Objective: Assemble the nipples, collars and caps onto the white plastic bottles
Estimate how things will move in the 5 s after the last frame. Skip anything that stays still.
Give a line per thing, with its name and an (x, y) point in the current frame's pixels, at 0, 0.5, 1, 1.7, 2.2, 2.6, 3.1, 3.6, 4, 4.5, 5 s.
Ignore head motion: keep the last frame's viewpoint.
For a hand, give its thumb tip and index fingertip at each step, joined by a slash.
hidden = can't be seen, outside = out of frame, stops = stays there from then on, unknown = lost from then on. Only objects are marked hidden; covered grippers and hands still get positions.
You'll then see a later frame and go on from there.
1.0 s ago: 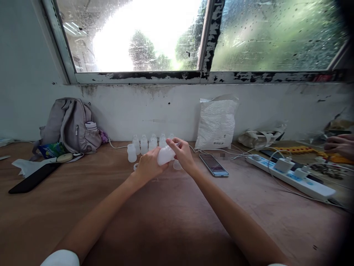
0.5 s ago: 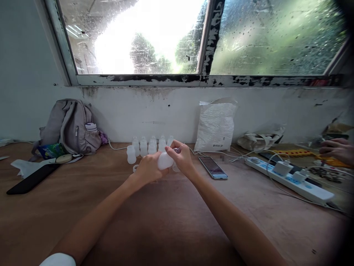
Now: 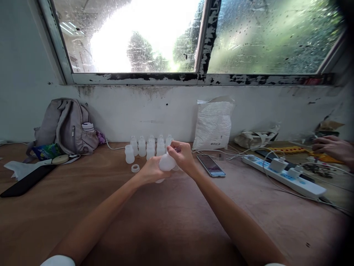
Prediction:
white plastic bottle: (167, 162) (169, 162) (167, 162) (163, 182) (156, 165) (158, 164) (160, 167) (155, 159) (140, 147) (141, 151) (140, 157)
collar with clear nipple: (175, 152) (177, 153) (176, 153) (176, 161) (161, 145) (163, 146) (167, 150) (174, 140) (169, 144) (168, 147) (165, 150)
left hand: (169, 174)/(169, 169) (171, 174)/(170, 168) (167, 171)/(165, 163) (169, 193)/(174, 190) (159, 170)/(165, 165) (163, 171)/(168, 166) (167, 173)/(170, 168) (155, 155)/(164, 154) (144, 149)/(143, 140) (143, 154)/(140, 146) (143, 156)/(141, 150)
right hand: (168, 147)/(174, 155) (170, 145)/(178, 154) (166, 149)/(176, 155) (165, 160)/(171, 165) (169, 146)/(167, 145) (166, 150)/(161, 144) (167, 154)/(163, 145) (174, 142)/(172, 136) (167, 147)/(167, 141) (165, 150)/(166, 145) (162, 154)/(164, 148)

